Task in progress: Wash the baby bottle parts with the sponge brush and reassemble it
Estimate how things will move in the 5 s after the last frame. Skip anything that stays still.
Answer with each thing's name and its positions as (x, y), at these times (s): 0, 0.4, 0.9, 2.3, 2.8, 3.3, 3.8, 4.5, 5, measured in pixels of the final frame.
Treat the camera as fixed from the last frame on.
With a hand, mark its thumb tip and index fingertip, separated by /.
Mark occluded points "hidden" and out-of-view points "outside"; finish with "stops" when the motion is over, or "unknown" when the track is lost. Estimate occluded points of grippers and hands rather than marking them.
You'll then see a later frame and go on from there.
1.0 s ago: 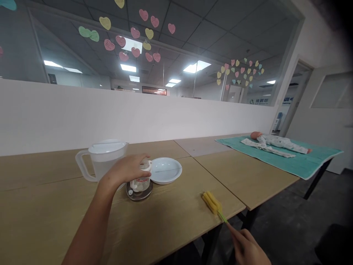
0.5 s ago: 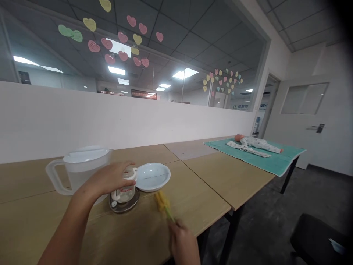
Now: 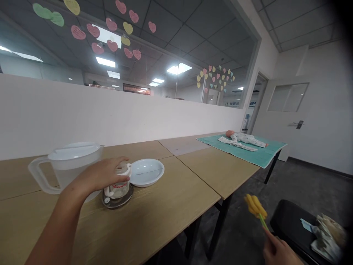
yellow sponge brush with green handle: (169, 208) (176, 213) (264, 199) (193, 191) (249, 194) (192, 177) (164, 174) (163, 170) (163, 170)
baby bottle with white handles: (118, 185) (119, 185) (120, 184) (124, 186) (129, 189) (126, 186) (141, 192) (146, 197) (145, 197)
left hand: (127, 176)/(128, 159) (129, 175)/(130, 161) (129, 174)/(129, 160) (134, 180)/(135, 163) (138, 181)/(140, 164) (131, 187)/(137, 166) (142, 195)/(151, 174) (149, 203)/(156, 185) (122, 184)/(119, 185)

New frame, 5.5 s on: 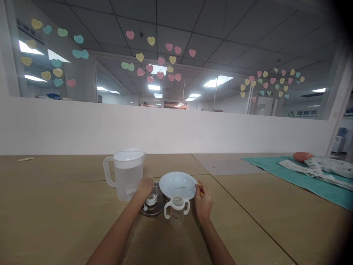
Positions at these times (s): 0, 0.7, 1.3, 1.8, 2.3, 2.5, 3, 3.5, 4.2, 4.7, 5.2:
bottle straw with white weight ball: (146, 206) (172, 182) (174, 182) (171, 181) (174, 180) (176, 182) (176, 181) (182, 187) (182, 183) (180, 179) (179, 174)
thin wire straw brush: (186, 187) (202, 192) (193, 189) (184, 190) (186, 186) (186, 188) (186, 188) (188, 191) (192, 189) stops
left hand: (156, 187)/(155, 187) (174, 178)/(177, 180) (173, 183)/(175, 186) (169, 182)/(172, 185) (175, 182)/(176, 186) (177, 182)/(180, 186) (177, 181)/(178, 185) (182, 185)/(183, 190) (182, 181)/(184, 186) unknown
right hand: (198, 185)/(198, 182) (215, 188)/(214, 185) (217, 192)/(216, 189) (196, 203)/(192, 197) (199, 194)/(195, 189) (198, 195)/(192, 190) (196, 198)/(188, 195) (194, 198)/(186, 194) (200, 193)/(196, 189) (195, 194)/(193, 188) (195, 196)/(191, 190)

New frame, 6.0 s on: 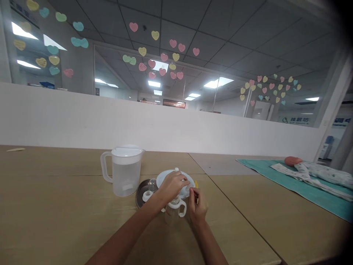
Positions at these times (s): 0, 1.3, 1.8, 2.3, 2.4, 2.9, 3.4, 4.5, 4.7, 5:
white bottle collar with nipple: (147, 196) (147, 196) (147, 196) (147, 196) (147, 196) (147, 196) (147, 196) (147, 196) (149, 192) (163, 187)
bottle straw with white weight ball: (179, 172) (184, 183) (182, 183) (173, 185) (173, 185) (174, 171) (176, 183) (175, 210) stops
left hand: (184, 185)/(187, 186) (182, 181)/(186, 182) (179, 180)/(183, 180) (174, 182)/(176, 185) (173, 186)/(174, 188) (176, 168)/(177, 167) (180, 183)/(183, 183) unknown

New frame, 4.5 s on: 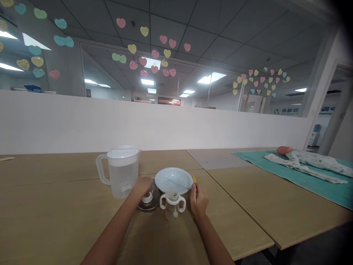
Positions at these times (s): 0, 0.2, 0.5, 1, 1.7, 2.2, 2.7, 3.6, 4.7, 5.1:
baby bottle with white handles: (172, 205) (172, 205) (172, 205) (175, 212) (173, 207) (172, 203) (171, 205) stops
white bottle collar with nipple: (147, 197) (148, 192) (161, 186) (189, 195) (197, 194) (189, 190) (174, 192) stops
right hand: (194, 187)/(191, 187) (185, 195)/(185, 190) (182, 196)/(181, 191) (182, 196)/(191, 183) (188, 197)/(196, 188) (184, 191)/(189, 182) (170, 195)/(172, 185) (176, 201)/(176, 197) (172, 195)/(174, 187) (172, 197)/(175, 188)

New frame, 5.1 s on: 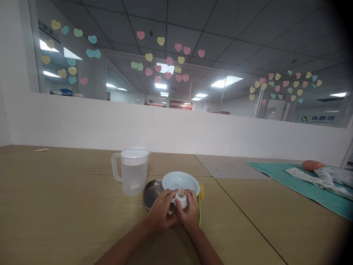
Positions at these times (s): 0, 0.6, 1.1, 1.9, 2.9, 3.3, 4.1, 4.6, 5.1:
clear bottle cap: (158, 187) (157, 188) (156, 176) (180, 192) (180, 194) (180, 194) (184, 193) (197, 196) (193, 187)
left hand: (177, 215)/(177, 190) (160, 191)/(160, 183) (156, 181)/(154, 174) (176, 204)/(178, 190) (177, 205)/(180, 190) (177, 206)/(180, 190) (181, 211)/(179, 189) (182, 213)/(183, 194) (178, 210)/(175, 187)
right hand: (178, 200)/(181, 191) (178, 199)/(181, 193) (174, 200)/(182, 190) (177, 199)/(182, 190) (180, 199)/(183, 199) (180, 199)/(182, 199) (184, 199)/(187, 187) (190, 201)/(200, 189) (191, 191)/(193, 180)

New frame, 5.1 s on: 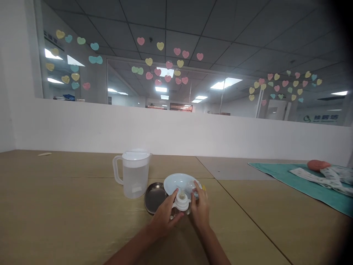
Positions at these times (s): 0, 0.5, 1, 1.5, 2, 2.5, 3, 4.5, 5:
white bottle collar with nipple: (182, 200) (183, 200) (183, 201) (184, 200) (185, 200) (185, 195) (197, 193) (221, 191) (217, 189)
clear bottle cap: (195, 188) (180, 188) stops
right hand: (194, 193)/(195, 182) (194, 198)/(187, 185) (187, 200)/(185, 191) (191, 199)/(190, 186) (195, 197)/(195, 187) (188, 199)/(188, 190) (192, 196)/(201, 191) (214, 188)/(230, 192) (211, 186)/(225, 190)

